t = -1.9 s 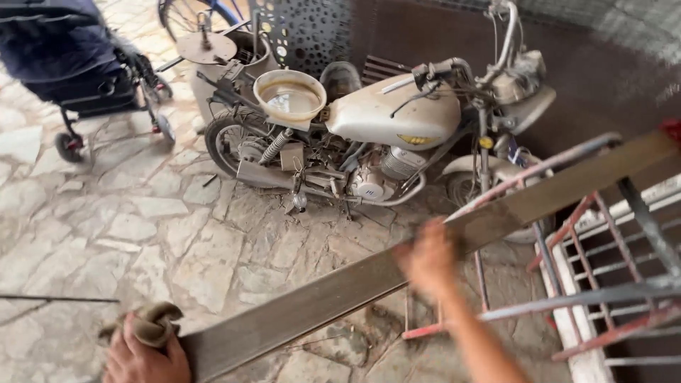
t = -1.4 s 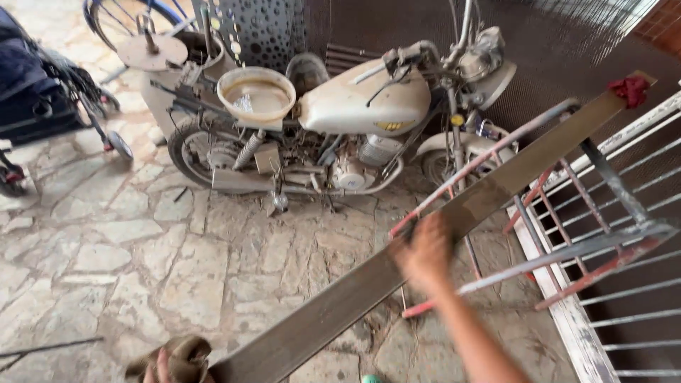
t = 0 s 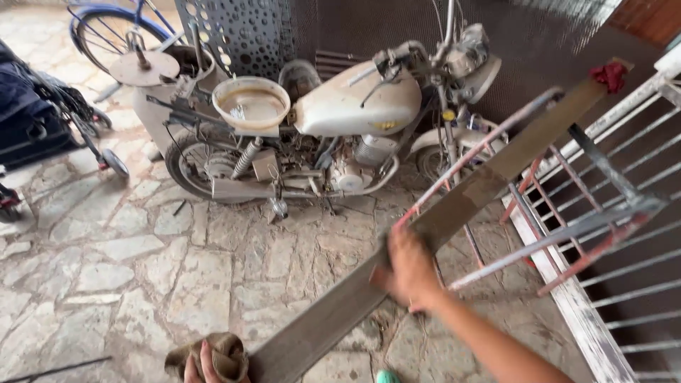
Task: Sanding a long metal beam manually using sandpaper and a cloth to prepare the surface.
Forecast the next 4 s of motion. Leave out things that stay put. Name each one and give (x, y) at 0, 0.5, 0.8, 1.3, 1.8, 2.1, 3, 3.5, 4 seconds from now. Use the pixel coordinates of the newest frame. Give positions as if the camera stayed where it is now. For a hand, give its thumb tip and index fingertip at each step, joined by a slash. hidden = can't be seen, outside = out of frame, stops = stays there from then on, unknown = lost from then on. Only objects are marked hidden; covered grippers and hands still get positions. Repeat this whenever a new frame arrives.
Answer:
black sandpaper sheet: (404, 255) (415, 248) (379, 262) (367, 270) (339, 325) (434, 263) (426, 236) (405, 251) (368, 276)
right hand: (375, 270)/(394, 221) (381, 262)/(405, 220) (367, 279)/(366, 245) (357, 285)/(352, 252) (342, 346)/(332, 307) (387, 296)/(412, 242) (387, 238)/(418, 207) (386, 274)/(395, 228) (355, 313)/(339, 272)

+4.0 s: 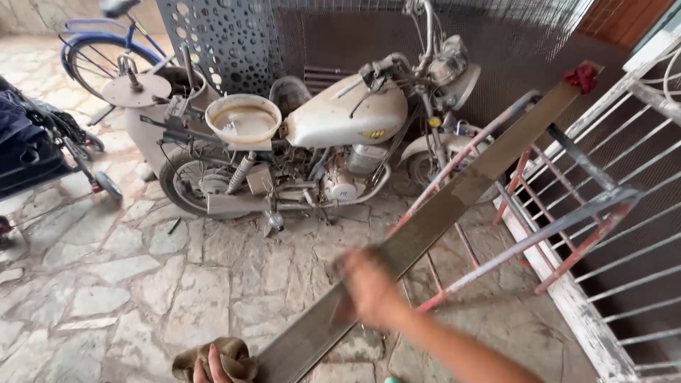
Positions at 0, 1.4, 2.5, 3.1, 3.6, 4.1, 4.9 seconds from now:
black sandpaper sheet: (364, 274) (305, 348) (388, 250) (410, 231) (398, 253) (358, 298) (422, 235)
olive-brown cloth rag: (216, 361) outside (264, 379) stops
left hand: (229, 363)/(213, 348) outside (239, 375)/(220, 366) (240, 370)/(214, 362) stops
right hand: (353, 311)/(336, 272) outside/(282, 325) (368, 267)/(376, 222) (383, 249)/(390, 224) (378, 265)/(379, 245) (355, 311)/(348, 268) (395, 263)/(395, 221)

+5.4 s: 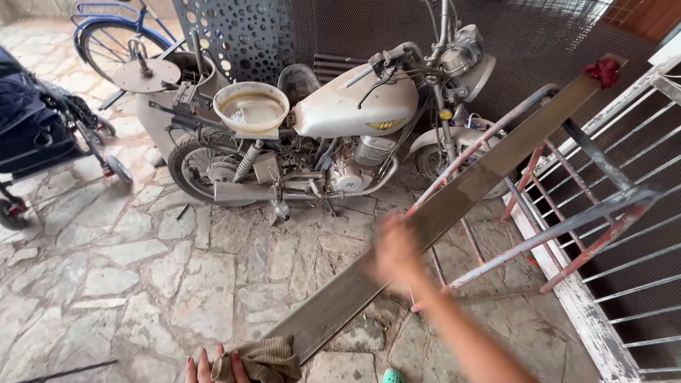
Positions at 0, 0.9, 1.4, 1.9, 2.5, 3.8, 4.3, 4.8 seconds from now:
black sandpaper sheet: (396, 243) (320, 308) (303, 320) (399, 242) (434, 209) (502, 199) (338, 275) outside
olive-brown cloth rag: (262, 362) (255, 371) outside outside (246, 378) (303, 335) outside outside
left hand: (235, 350)/(216, 343) (231, 356)/(208, 346) outside/(188, 382) (249, 382)/(192, 380) (242, 359)/(207, 357) (304, 333)/(294, 322) outside outside
right hand: (382, 242)/(377, 231) (316, 355)/(304, 288) outside/(277, 312) (378, 260)/(379, 228) (410, 237)/(415, 193) (536, 173)/(485, 180) (352, 250)/(317, 263) outside

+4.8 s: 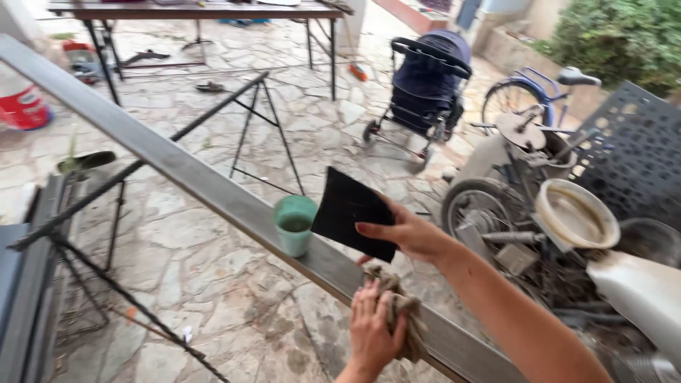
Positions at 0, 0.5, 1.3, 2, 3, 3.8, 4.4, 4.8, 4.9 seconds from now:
black sandpaper sheet: (354, 215) (292, 209) (285, 207) (362, 151) outside outside outside (489, 369) (455, 362)
left hand: (405, 312)/(390, 291) (405, 313)/(390, 291) (405, 310)/(390, 289) (402, 310)/(387, 289) (403, 316)/(391, 295) (406, 315)/(391, 298) (410, 313)/(396, 295) (407, 314)/(403, 296) (406, 315)/(406, 294)
right hand: (363, 230)/(352, 196) (286, 218)/(297, 213) (260, 225)/(295, 222) (385, 141)/(381, 131) outside/(578, 367) outside/(571, 379) outside (440, 364)/(485, 342) (401, 368)/(449, 330)

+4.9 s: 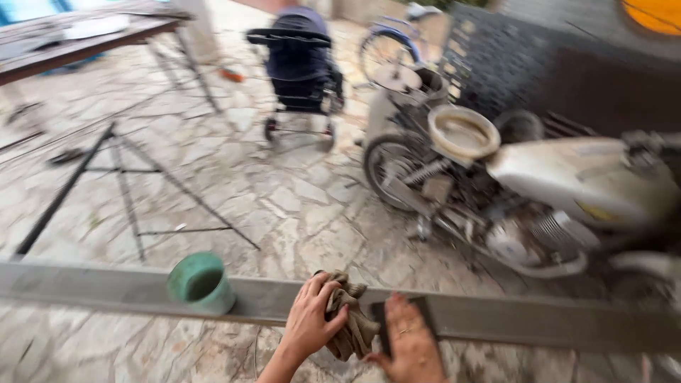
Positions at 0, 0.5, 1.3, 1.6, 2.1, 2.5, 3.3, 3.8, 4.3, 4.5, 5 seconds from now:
black sandpaper sheet: (404, 324) (397, 317) (439, 311) (427, 313) (425, 312) (554, 323) (415, 316) (404, 313) (440, 312) (529, 326) (514, 326)
left hand: (347, 307)/(340, 287) (345, 312)/(339, 285) (347, 316)/(339, 288) (348, 317)/(340, 287) (347, 316)/(340, 287) (347, 317)/(339, 289) (340, 303)/(337, 286) (341, 305)/(335, 289) (339, 305)/(332, 286) (337, 308)/(318, 277) (351, 311)/(324, 286)
right hand: (364, 357)/(388, 300) (362, 332)/(397, 286) (371, 329)/(422, 284) (375, 337)/(416, 287) (370, 333)/(412, 285) (509, 302)/(551, 294) (384, 341)/(414, 286) (380, 328)/(409, 286) (410, 329)/(438, 286) (487, 318)/(533, 291) (460, 325)/(504, 295)

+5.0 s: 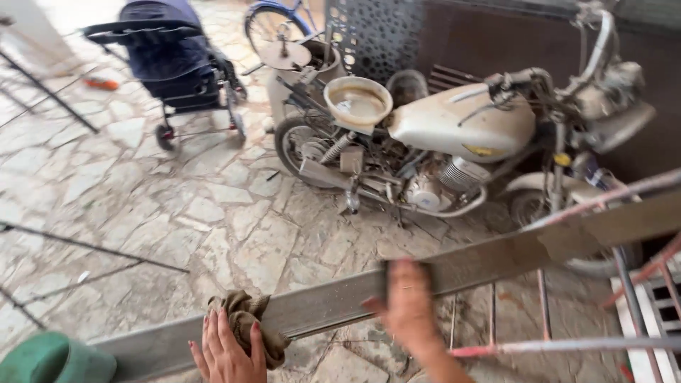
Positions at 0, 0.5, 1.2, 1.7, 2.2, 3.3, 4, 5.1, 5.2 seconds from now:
black sandpaper sheet: (406, 284) (393, 285) (315, 306) (350, 304) (343, 313) (345, 298) (414, 286) (384, 293) (455, 280)
left hand: (257, 323)/(221, 308) (429, 303)/(393, 266) (373, 300)/(318, 289) (423, 308)/(358, 280) (388, 313)/(335, 282) (387, 288)/(329, 270) (465, 277)/(400, 262) (444, 287)/(389, 264) (508, 296)/(444, 255)
right hand: (361, 300)/(394, 258) (427, 292)/(419, 268) (533, 184)/(536, 196) (534, 192)/(532, 199) (533, 189)/(534, 200) (526, 186)/(531, 207) (527, 192)/(531, 191) (531, 192)/(538, 196) (534, 191)/(540, 195)

